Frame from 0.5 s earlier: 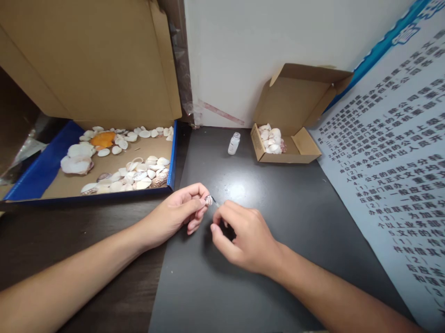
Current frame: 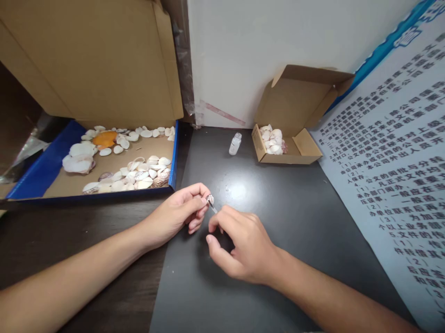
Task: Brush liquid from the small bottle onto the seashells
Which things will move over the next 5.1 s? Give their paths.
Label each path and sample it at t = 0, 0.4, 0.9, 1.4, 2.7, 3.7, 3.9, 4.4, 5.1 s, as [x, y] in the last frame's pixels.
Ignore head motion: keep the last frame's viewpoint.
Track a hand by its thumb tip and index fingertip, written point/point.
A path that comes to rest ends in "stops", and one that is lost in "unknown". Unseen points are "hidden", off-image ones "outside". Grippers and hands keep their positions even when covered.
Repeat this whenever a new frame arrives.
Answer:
black-capped applicator brush: [219, 217] [222, 213] [221, 221] [218, 219] [225, 217] [223, 219] [225, 221] [226, 218] [228, 213]
right hand: [213, 236]/[215, 234] [211, 236]/[211, 232] [212, 236]/[210, 231] [213, 236]/[210, 233] [216, 232]/[214, 231] [216, 235]/[222, 240] [219, 236]/[221, 238] [228, 235]/[225, 235] [228, 228]/[222, 229]

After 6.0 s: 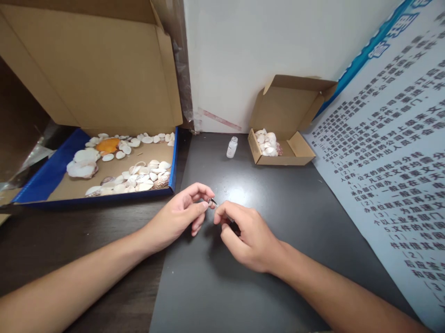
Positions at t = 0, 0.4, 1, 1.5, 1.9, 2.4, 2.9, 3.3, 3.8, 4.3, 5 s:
left hand: [212, 202]/[211, 200] [212, 201]/[208, 205] stops

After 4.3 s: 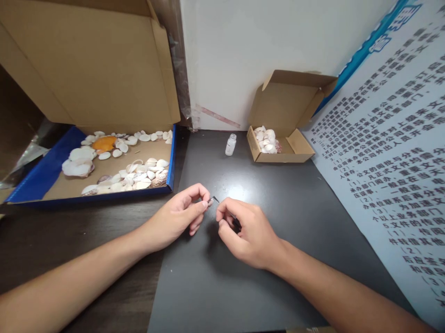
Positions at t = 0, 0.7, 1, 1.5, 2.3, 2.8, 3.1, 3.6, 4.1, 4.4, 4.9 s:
black-capped applicator brush: [228, 215] [227, 214] [227, 216] [224, 222] [228, 214] [231, 209] [226, 218] stops
right hand: [225, 227]/[222, 228] [223, 230]/[220, 230] [223, 232]/[220, 231] [222, 236]/[219, 235] [225, 227]/[222, 227] [228, 222]/[225, 222] [224, 233]/[220, 232] [223, 239]/[220, 241] [225, 234]/[221, 234] [226, 232]/[221, 232] [225, 233]/[220, 235]

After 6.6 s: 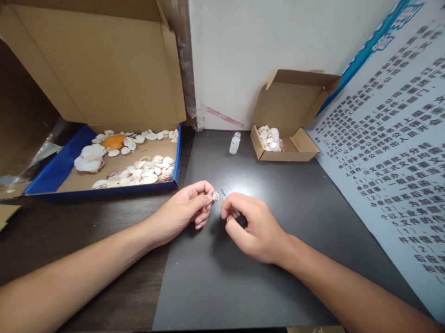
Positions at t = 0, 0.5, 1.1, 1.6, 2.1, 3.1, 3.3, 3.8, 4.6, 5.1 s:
black-capped applicator brush: [232, 207] [230, 208] [226, 214] [226, 212] [228, 208] [222, 219] [222, 219] [223, 217] [228, 208] [227, 210]
left hand: [219, 196]/[212, 200] [218, 195]/[211, 201] [217, 195]/[209, 199] [214, 194]/[205, 198] [212, 193]/[202, 199] [217, 196]/[212, 199] [217, 197]/[213, 200] [219, 196]/[213, 198] stops
right hand: [231, 223]/[226, 224] [229, 228]/[223, 226] [229, 236]/[214, 227] [227, 232]/[210, 222] [227, 226]/[214, 220] [227, 238]/[215, 236] [226, 239]/[214, 236] [226, 236]/[214, 233] [229, 229]/[222, 226] [228, 233]/[222, 230]

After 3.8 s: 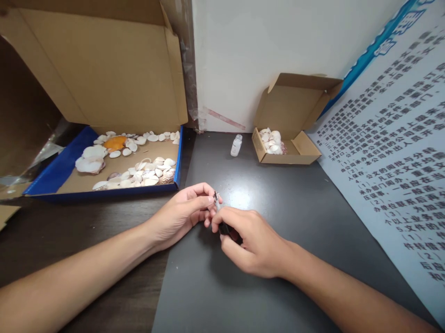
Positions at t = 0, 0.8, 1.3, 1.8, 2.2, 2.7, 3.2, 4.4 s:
black-capped applicator brush: [224, 220] [229, 211] [227, 213] [227, 215] [233, 208] [232, 210] [232, 211] [236, 210]
right hand: [227, 240]/[215, 236] [230, 233]/[223, 230] [228, 237]/[223, 234] [229, 238]/[227, 238] [231, 232]/[230, 232] [232, 234]/[233, 233] [232, 234]/[233, 234] [233, 236]/[236, 236]

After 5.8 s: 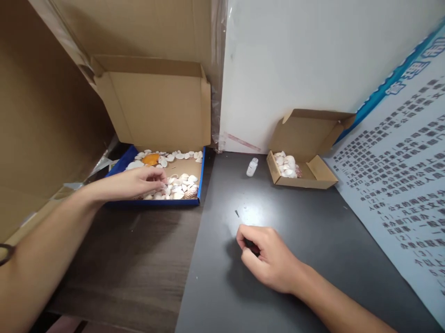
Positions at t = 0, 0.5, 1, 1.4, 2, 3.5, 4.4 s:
black-capped applicator brush: [246, 234] [244, 240] [252, 223] [274, 207] [283, 209] [271, 160] [271, 157]
small white seashell: hidden hidden [183, 177] [239, 203] [239, 209] hidden hidden
right hand: [249, 256]/[250, 254] [249, 261]/[248, 260] [253, 243]/[251, 243] [269, 216]/[268, 215] [276, 217]/[272, 213] [267, 149]/[267, 161] [264, 149]/[268, 162]

